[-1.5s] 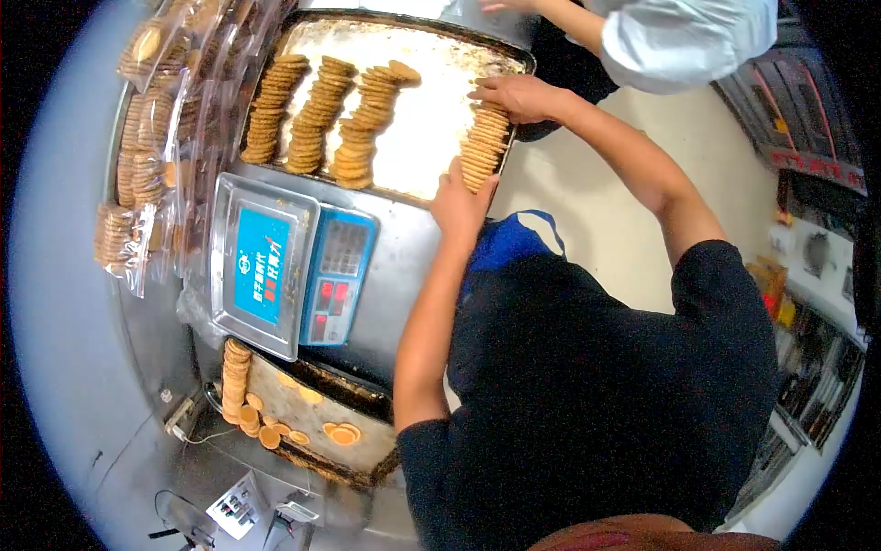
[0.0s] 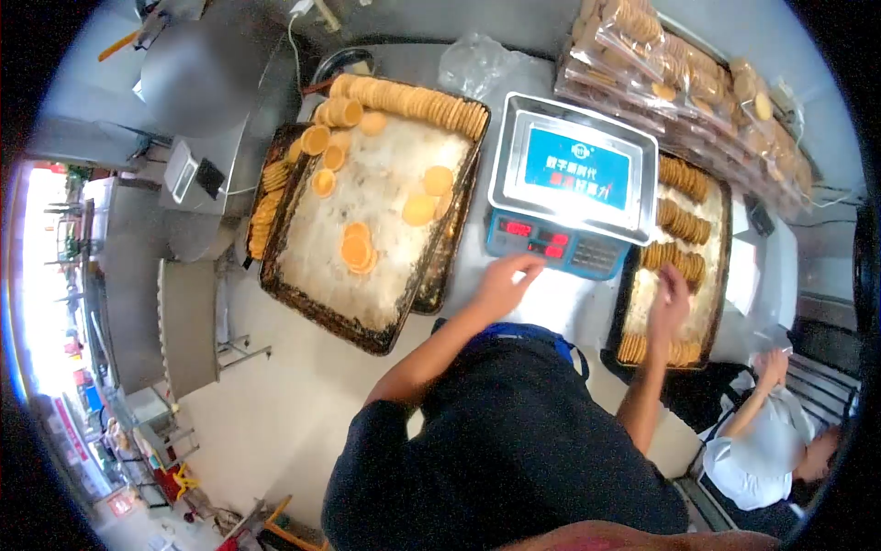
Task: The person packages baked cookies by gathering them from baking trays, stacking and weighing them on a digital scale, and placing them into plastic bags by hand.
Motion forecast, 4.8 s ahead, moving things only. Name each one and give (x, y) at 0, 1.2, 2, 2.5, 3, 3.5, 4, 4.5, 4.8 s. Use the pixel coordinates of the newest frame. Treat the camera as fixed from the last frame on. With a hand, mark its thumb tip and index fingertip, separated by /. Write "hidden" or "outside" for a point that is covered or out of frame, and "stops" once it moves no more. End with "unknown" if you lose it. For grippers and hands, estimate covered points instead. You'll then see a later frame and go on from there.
long row of golden round cookies: (427, 106) (426, 120) (414, 140) (531, 171) (599, 196) (564, 192) stops
left hand: (539, 271)/(540, 261) (383, 129)/(386, 113) (377, 163)/(370, 129) (466, 176)/(472, 136) (560, 212)/(568, 175) (531, 211)/(522, 188) (509, 262)/(506, 258) (459, 244)/(456, 242) (364, 247)/(338, 235)
right hand: (662, 279)/(666, 263) (450, 133)/(452, 92) (433, 139)/(417, 108) (553, 187)/(548, 140) (621, 226)/(624, 188) (617, 230)/(636, 192) (646, 253)/(647, 247) (635, 243)/(636, 236) (600, 234)/(599, 226)

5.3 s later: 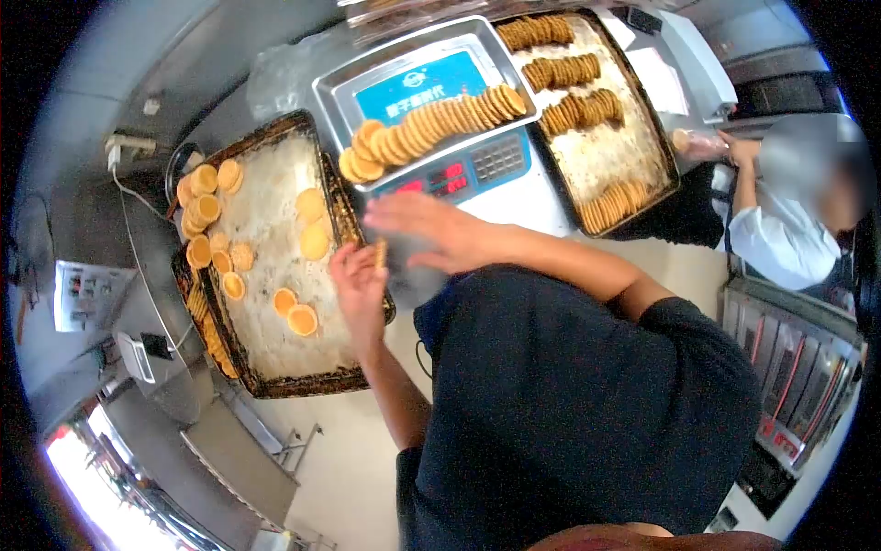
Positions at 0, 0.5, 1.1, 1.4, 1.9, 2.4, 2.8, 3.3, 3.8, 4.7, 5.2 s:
long row of golden round cookies: (432, 125) (432, 125) (432, 125) (432, 125) (432, 125) (434, 125) (429, 128) (437, 125) (439, 124) (455, 115) (448, 123)
round golden cookie: (380, 256) (513, 101) (518, 100) (518, 100) hidden hidden hidden hidden hidden hidden hidden
left hand: (376, 267)/(348, 247) (435, 240)/(422, 217) (418, 234)/(416, 220) (414, 234)/(412, 220) (410, 235)/(409, 223) (405, 229)/(402, 220) (389, 195)/(351, 183) (400, 173)/(360, 113) (414, 164)/(380, 115) (422, 158)/(394, 127) (413, 159)/(384, 120)
right hand: (406, 238)/(386, 219) (519, 97)/(526, 86) (554, 119)/(551, 111) (548, 122)/(548, 111) (512, 119)/(507, 73) (510, 124)/(500, 69) (509, 128)/(499, 79) (504, 130)/(487, 77) (493, 128)/(479, 75) (516, 143)/(536, 86) (574, 175)/(585, 137)

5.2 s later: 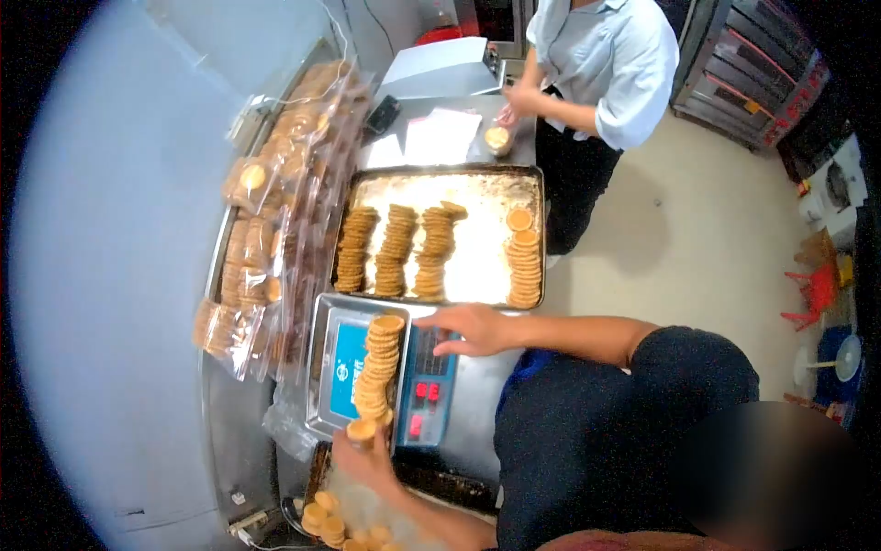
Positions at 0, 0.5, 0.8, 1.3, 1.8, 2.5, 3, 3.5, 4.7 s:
round golden cookie: (361, 431) (462, 359) (472, 351) (502, 334) (474, 347) (485, 344) (508, 352) (495, 355) (384, 318)
left hand: (381, 428)/(345, 429) (478, 368)/(440, 362) (455, 370)/(446, 363) (474, 362)/(472, 351) (465, 366)/(464, 360) (481, 378)/(479, 385) (510, 387)/(486, 360) (518, 362)/(473, 335) (434, 423)/(422, 427)
right hand: (438, 354)/(417, 323) (460, 362)/(441, 357) (472, 353)/(461, 345) (502, 327)/(496, 319) (471, 348)/(463, 342) (487, 348)/(480, 338) (506, 352)/(505, 341) (492, 348)/(483, 354) (394, 323)/(372, 305)

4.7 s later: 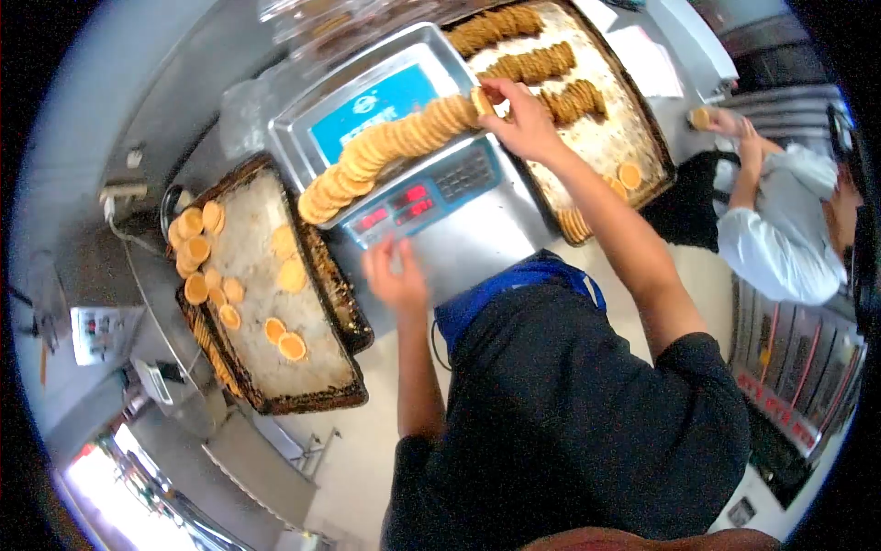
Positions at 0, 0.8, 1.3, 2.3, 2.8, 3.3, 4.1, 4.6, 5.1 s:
long row of golden round cookies: (385, 146) (398, 122) (395, 126) (385, 123) (401, 123) (407, 128) (407, 128) (407, 134) (410, 135)
left hand: (405, 242)/(390, 235) (389, 175)/(335, 120) (388, 164)/(358, 115) (360, 107)/(324, 89) (377, 87)/(357, 75) (382, 106)/(374, 81) (391, 129)/(390, 76) (409, 166)/(396, 107) (429, 163)/(407, 102)
right hand: (485, 121)/(484, 84) (451, 140)/(406, 95) (446, 144)/(416, 93) (444, 139)/(431, 80) (442, 131)/(442, 83) (452, 133)/(446, 81) (459, 131)/(447, 78) stops

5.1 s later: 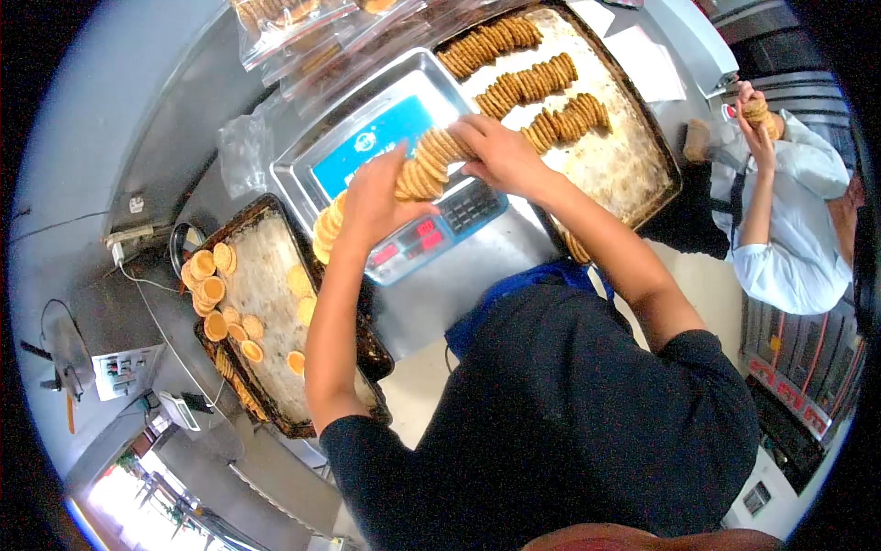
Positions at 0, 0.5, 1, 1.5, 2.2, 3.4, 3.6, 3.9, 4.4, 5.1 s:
long row of golden round cookies: (414, 176) (407, 178) (384, 195) (393, 183) (441, 169) (599, 182) (601, 181) (610, 178) (610, 173) (598, 176)
left hand: (436, 208)/(409, 145) (435, 200)/(404, 145) (372, 246)/(319, 207) (392, 224)/(353, 185) (431, 219)/(399, 164) (588, 217)/(577, 169) (590, 215)/(576, 166) (625, 201)/(609, 152) (619, 197)/(604, 151) (583, 217)/(573, 171)
right hand: (467, 170)/(447, 121) (446, 180)/(425, 135) (435, 191)/(400, 138) (441, 178)/(405, 146) (499, 150)/(471, 127) (630, 183)/(615, 146) (630, 182)/(623, 138) (630, 181)/(624, 142) (634, 171)/(631, 132) (625, 172)/(631, 135)

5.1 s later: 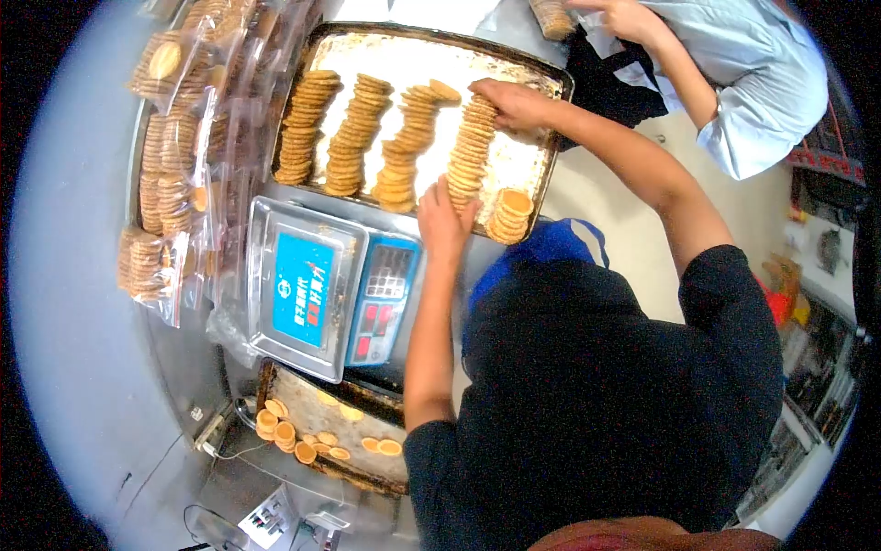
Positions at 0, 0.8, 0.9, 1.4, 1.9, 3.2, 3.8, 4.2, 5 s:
left hand: (483, 204)/(440, 174) (441, 263)/(421, 254) (435, 278)/(420, 273) (421, 357)/(415, 352) (412, 375)/(411, 366) (268, 417)/(256, 428) (283, 424)/(266, 433) (288, 421)/(270, 432) (296, 436)/(273, 438)
right hand: (495, 123)/(469, 86) (503, 114)/(475, 70) (486, 136)/(466, 94) (412, 339)/(387, 329) (405, 346)/(390, 341) (367, 406)/(360, 401) (360, 408)/(355, 403) (319, 437)/(306, 427) (297, 433)/(272, 416)

